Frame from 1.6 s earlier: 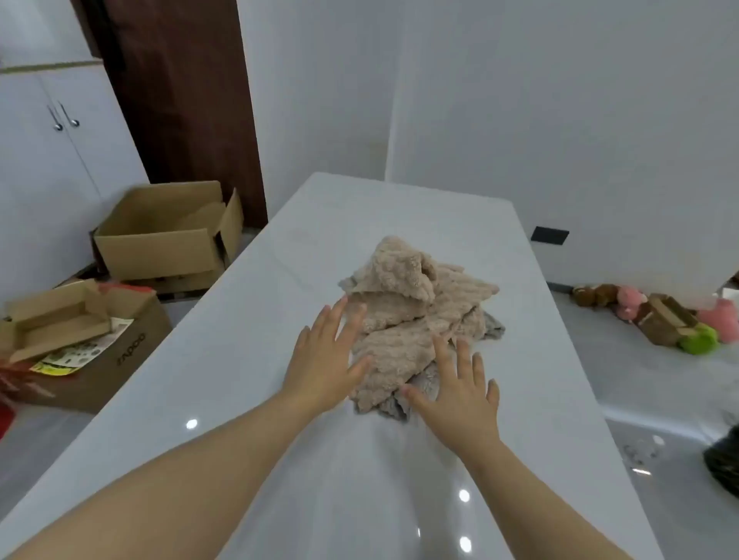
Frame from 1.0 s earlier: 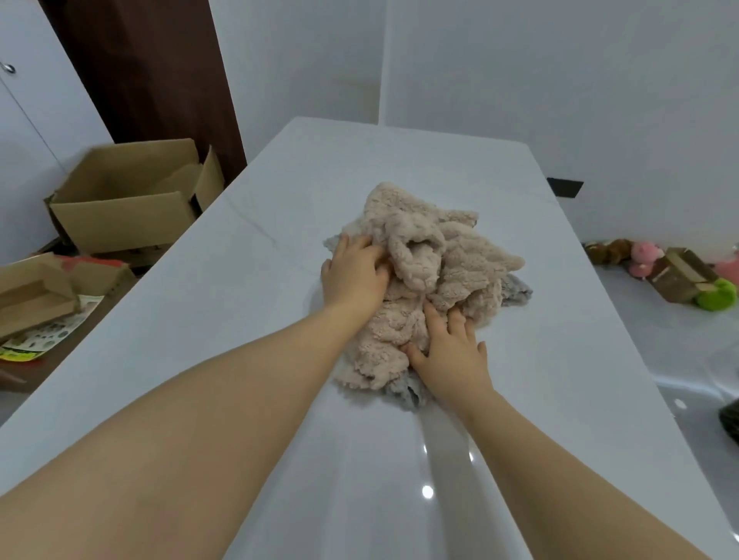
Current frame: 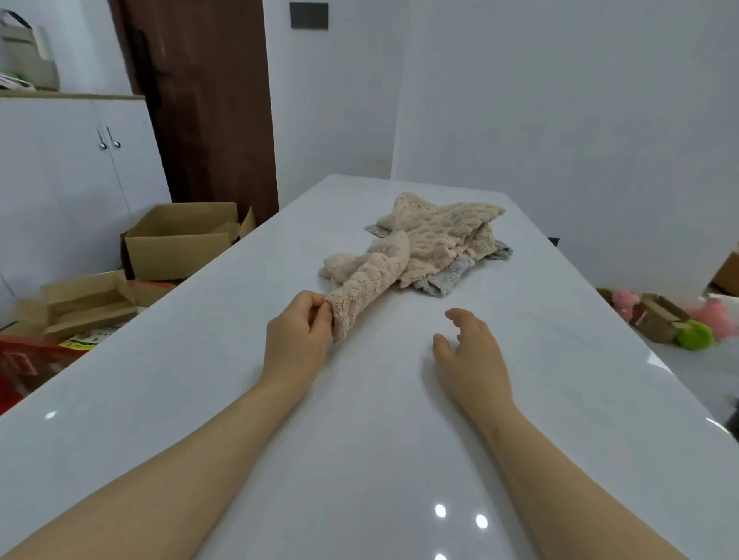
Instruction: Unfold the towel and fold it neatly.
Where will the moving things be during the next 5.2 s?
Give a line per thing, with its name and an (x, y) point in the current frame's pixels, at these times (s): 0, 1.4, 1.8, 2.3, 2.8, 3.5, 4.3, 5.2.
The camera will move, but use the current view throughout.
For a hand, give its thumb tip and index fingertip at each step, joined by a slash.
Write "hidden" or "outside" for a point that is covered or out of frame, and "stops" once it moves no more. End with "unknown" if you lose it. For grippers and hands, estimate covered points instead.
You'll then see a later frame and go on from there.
beige textured towel: (367, 277) (361, 323) (355, 337) (385, 342) (347, 376) (344, 383) (348, 375) (329, 392)
left hand: (323, 298)/(333, 306) (343, 347)/(334, 321) (328, 376)/(330, 380) (356, 364)/(348, 333) (329, 368)/(327, 328) (333, 365)/(318, 321) (325, 363)/(309, 327) (337, 411)/(326, 348)
right hand: (440, 333)/(444, 307) (368, 352)/(368, 357) (376, 378)/(361, 348) (457, 324)/(457, 327) (414, 348)/(410, 325) (401, 351)/(386, 347) (392, 347)/(395, 336) (442, 372)/(441, 369)

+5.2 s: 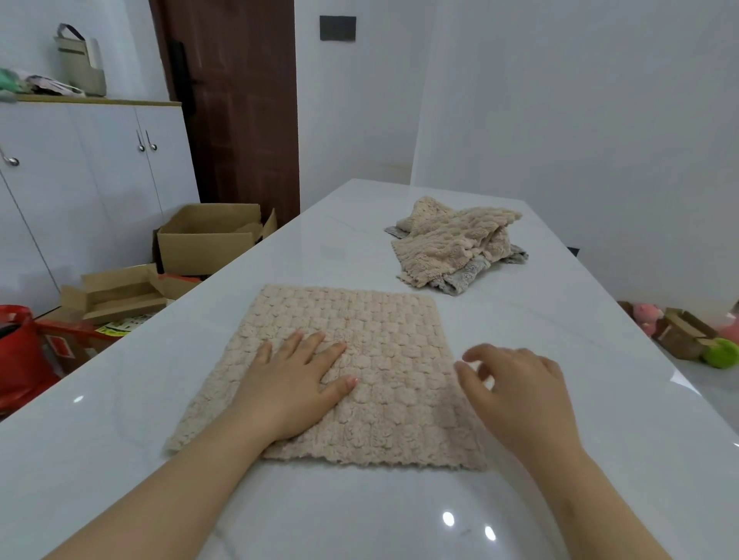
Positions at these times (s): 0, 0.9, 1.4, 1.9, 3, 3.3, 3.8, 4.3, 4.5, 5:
beige textured towel: (352, 364) (331, 368) (333, 352) (339, 338) (345, 350) (345, 353) (345, 340) (345, 348) (345, 346) (343, 337)
left hand: (359, 379)/(348, 331) (299, 434)/(311, 396) (217, 335)/(247, 326) (252, 307)/(262, 312) (266, 298)/(259, 300) (269, 300)/(268, 299) (266, 280)/(265, 287) (276, 285)/(277, 283) (275, 280)/(279, 285) (266, 280)/(257, 276)
right hand: (454, 351)/(453, 353) (380, 431)/(347, 401) (442, 384)/(426, 367) (427, 314)/(438, 330) (430, 328)/(434, 329) (428, 329)/(430, 319) (438, 311)/(442, 321) (423, 321)/(424, 315) (425, 311)/(425, 303) (425, 301)/(430, 303)

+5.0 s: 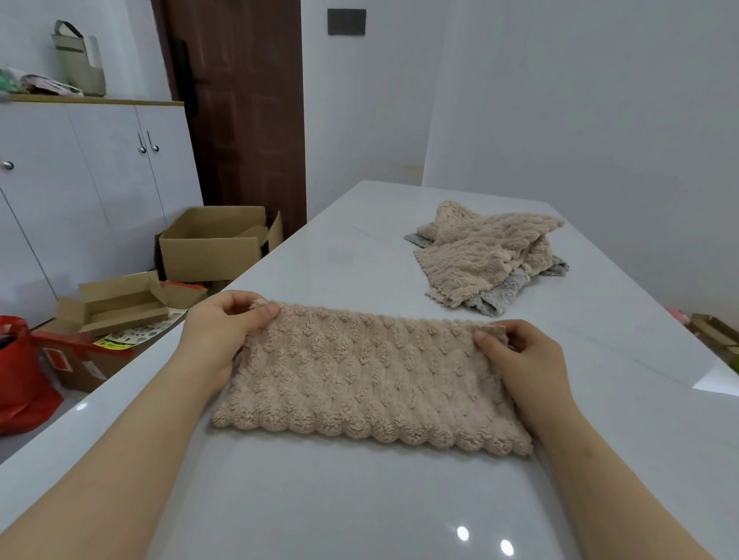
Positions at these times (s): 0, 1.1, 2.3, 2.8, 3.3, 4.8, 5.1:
beige textured towel: (374, 376) (379, 383) (372, 385) (350, 384) (309, 386) (321, 386) (318, 383)
left hand: (279, 306)/(270, 302) (393, 399)/(381, 341) (300, 306)/(308, 310) (339, 347)/(341, 329) (271, 360)/(266, 361) (304, 373)/(280, 340) (293, 386)/(240, 362)
right hand: (472, 332)/(478, 334) (446, 379)/(445, 327) (424, 298)/(444, 231) (391, 340)/(384, 308) (384, 353)/(380, 331) (355, 368)/(377, 346) (352, 392)/(378, 395)

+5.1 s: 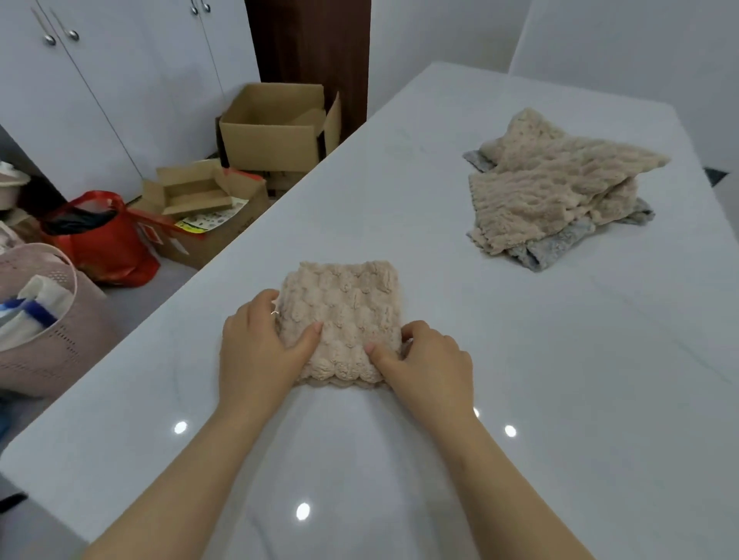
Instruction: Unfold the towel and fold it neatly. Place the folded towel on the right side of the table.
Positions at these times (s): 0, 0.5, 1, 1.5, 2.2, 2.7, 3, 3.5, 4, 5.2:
beige textured towel: (342, 321) (363, 365) (532, 500) (636, 548) (731, 257) (672, 145) (656, 125) (651, 125) (660, 122) (655, 126)
left hand: (319, 321)/(277, 292) (349, 370)/(332, 372) (526, 531)/(499, 515) outside (731, 254)/(711, 257) (673, 133)/(663, 132) (659, 114)/(649, 117) (670, 117)/(641, 123) (674, 127)/(642, 131) (724, 212)/(713, 207)
right hand: (369, 336)/(395, 337) (412, 387)/(431, 389) (615, 524)/(609, 500) outside/(711, 534) outside (701, 147)/(696, 145) (679, 126)/(674, 125) (671, 119)/(663, 118) (688, 112)/(666, 98) (723, 214)/(713, 208)

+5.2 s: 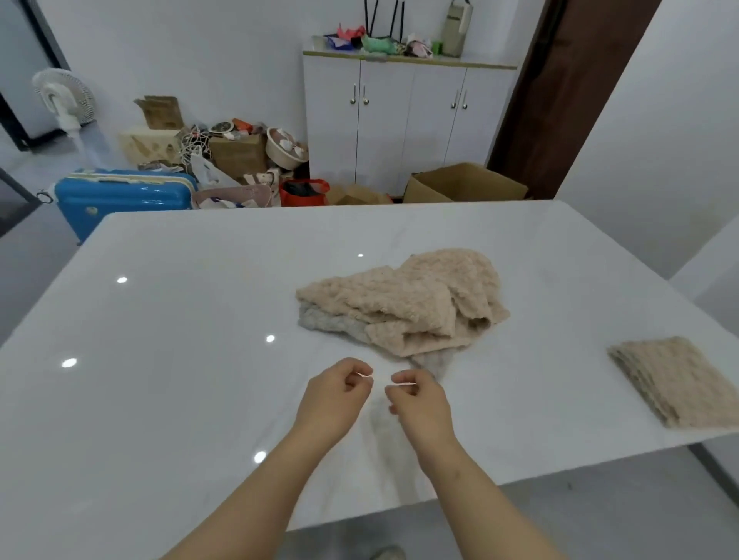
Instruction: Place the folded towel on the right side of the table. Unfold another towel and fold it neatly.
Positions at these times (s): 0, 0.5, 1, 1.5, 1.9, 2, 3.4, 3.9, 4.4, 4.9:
beige textured towel: (383, 299) (383, 299) (383, 299) (383, 299) (383, 299) (383, 299) (190, 276) (234, 304) (202, 295) (228, 308)
left hand: (368, 373)/(375, 368) (140, 412)/(162, 389) (25, 376)/(64, 360) (146, 327)/(176, 324) (231, 299)/(242, 304) (257, 289)/(274, 296) (129, 260)/(139, 265) (211, 252)/(217, 258) (137, 281)/(153, 287) (200, 273)/(224, 265)
right hand: (388, 387)/(389, 377) (175, 444)/(199, 413) (51, 403)/(90, 380) (165, 363)/(194, 353) (239, 324)/(261, 323) (257, 324)/(279, 322) (173, 303)/(174, 295) (190, 300)/(192, 294) (192, 311)/(188, 302) (173, 275)/(198, 282)

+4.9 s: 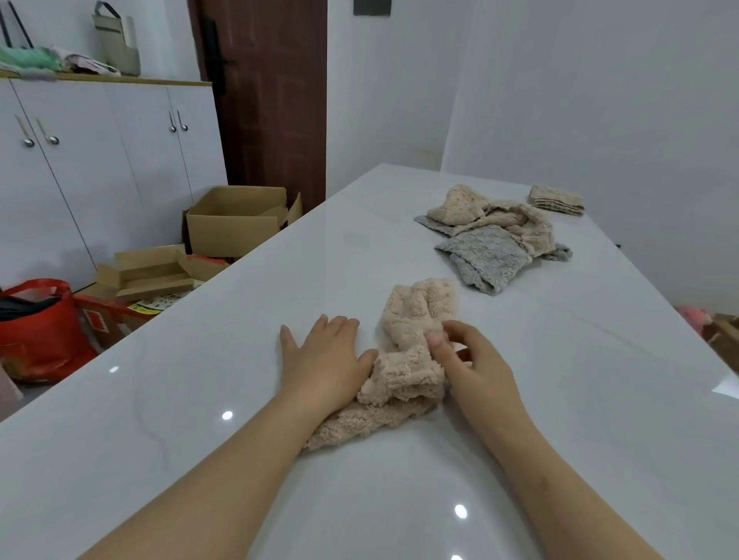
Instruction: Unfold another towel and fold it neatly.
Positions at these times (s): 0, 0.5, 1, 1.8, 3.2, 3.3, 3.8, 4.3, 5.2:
beige textured towel: (401, 364) (402, 358) (383, 336) (386, 346) (375, 349) (376, 352) (372, 355) (372, 352) (374, 386)
left hand: (370, 340)/(359, 317) (377, 331)/(377, 343) (330, 320)/(319, 333) (375, 353)/(371, 319) (365, 374)/(366, 325) (350, 419)/(361, 355) (318, 438)/(341, 407) (261, 415)/(302, 395) (255, 366)/(220, 396)
right hand: (424, 331)/(430, 323) (444, 343)/(438, 344) (457, 342)/(470, 296) (444, 343)/(441, 374) (369, 438)/(369, 407) (361, 485)/(356, 420) (390, 471)/(386, 447) (467, 419)/(447, 397) (498, 386)/(488, 391)

